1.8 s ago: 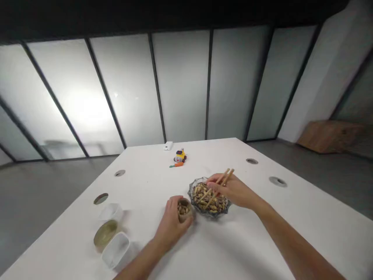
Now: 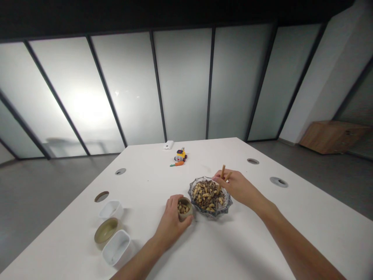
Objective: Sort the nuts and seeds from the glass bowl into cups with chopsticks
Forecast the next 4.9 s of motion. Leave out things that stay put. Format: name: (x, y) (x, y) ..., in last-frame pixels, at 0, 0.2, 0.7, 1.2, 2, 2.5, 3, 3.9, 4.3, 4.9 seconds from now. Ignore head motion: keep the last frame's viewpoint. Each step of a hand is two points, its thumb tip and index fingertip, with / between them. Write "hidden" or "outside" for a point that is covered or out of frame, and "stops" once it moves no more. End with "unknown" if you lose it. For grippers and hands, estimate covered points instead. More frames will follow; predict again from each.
pair of wooden chopsticks: (221, 177) (221, 177) (222, 175) (223, 179) (225, 184) (237, 203) (254, 209) (225, 233) (225, 232) (285, 215)
round olive-green ceramic cup: (185, 209) (185, 208) (185, 208) (184, 209) (184, 209) (183, 209) (184, 210) (200, 234) (204, 234) (254, 197)
left hand: (188, 217)/(185, 199) (187, 217)/(185, 199) (188, 217)/(185, 199) (188, 217)/(185, 199) (187, 217)/(186, 200) (188, 217)/(184, 198) (188, 219)/(183, 197) (204, 249)/(197, 211) (206, 252)/(193, 208) (201, 241)/(198, 209)
right hand: (213, 176)/(213, 183) (212, 176)/(211, 183) (214, 172)/(212, 178) (214, 173)/(217, 183) (217, 175)/(224, 189) (228, 196)/(225, 202) (249, 204)/(241, 205) (198, 249)/(195, 215) (203, 242)/(199, 211) (248, 195)/(256, 186)

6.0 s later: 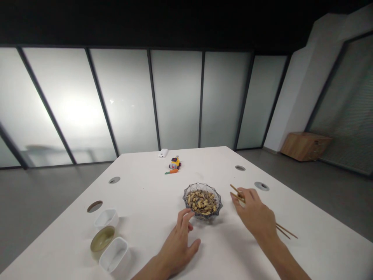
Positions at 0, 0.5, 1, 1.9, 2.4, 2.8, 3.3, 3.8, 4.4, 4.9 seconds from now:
pair of wooden chopsticks: (261, 212) (211, 249) (209, 250) (249, 203) (218, 209) (215, 213) (214, 212) (213, 213) (223, 200) (219, 208)
square white cup: (115, 257) (115, 257) (118, 253) (182, 216) (183, 220) stops
left hand: (195, 243)/(195, 216) (178, 239)/(183, 229) (121, 256)/(114, 242) (185, 226)/(180, 208) (185, 231)/(182, 210) stops
right hand: (234, 195)/(237, 192) (194, 246)/(198, 259) (193, 247)/(197, 258) (245, 194)/(241, 203) (214, 203)/(213, 208) (212, 210)/(208, 211) (210, 209)/(208, 212) (209, 211)/(206, 212) (227, 194)/(222, 199) (216, 205)/(213, 206)

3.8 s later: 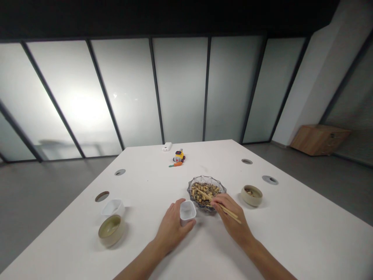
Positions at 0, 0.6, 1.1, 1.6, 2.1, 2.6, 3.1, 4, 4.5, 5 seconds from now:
pair of wooden chopsticks: (219, 205) (229, 193) (225, 200) (220, 203) (228, 197) (224, 202) (225, 201) (234, 194) (228, 199) (228, 200)
right hand: (214, 203)/(211, 204) (234, 186)/(228, 192) (221, 197)/(218, 198) (215, 203)/(211, 203) (234, 187)/(228, 193) (219, 200)/(216, 201) (221, 198)/(217, 200) (230, 189)/(226, 192) (222, 196)/(221, 199) (223, 196)/(221, 197)

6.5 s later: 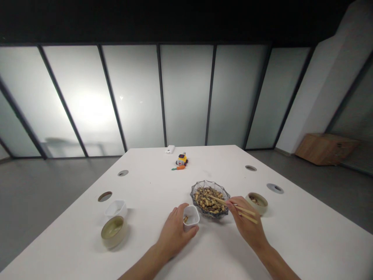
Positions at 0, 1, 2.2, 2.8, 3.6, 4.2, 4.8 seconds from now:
pair of wooden chopsticks: (233, 207) hidden (238, 199) (228, 204) (222, 206) (234, 201) (225, 202)

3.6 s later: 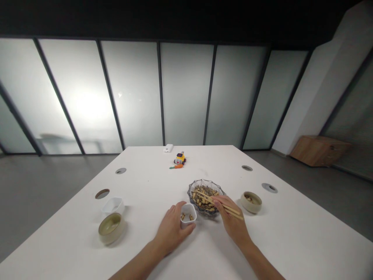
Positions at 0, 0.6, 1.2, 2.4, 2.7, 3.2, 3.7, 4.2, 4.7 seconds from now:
pair of wooden chopsticks: (219, 204) (230, 199) (221, 200) (218, 204) (230, 198) (223, 206) stops
right hand: (216, 201)/(210, 200) (231, 195)/(225, 196) (221, 197)/(215, 197) (216, 203)/(212, 204) (232, 195)/(225, 198) (219, 202)/(216, 204) stops

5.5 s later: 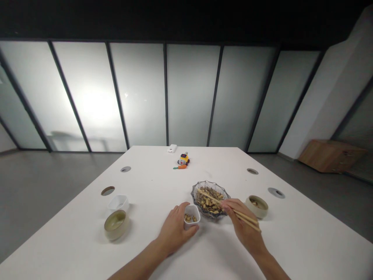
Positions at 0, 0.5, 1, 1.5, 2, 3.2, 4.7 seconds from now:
pair of wooden chopsticks: (228, 208) (240, 205) (235, 210) (247, 203) (239, 208) (238, 207) (232, 208)
right hand: (225, 206)/(220, 206) (244, 197)/(236, 203) (230, 203)/(227, 210) (245, 194)/(240, 200) (236, 201)/(232, 206) (237, 199)/(232, 205) (228, 203)/(224, 204)

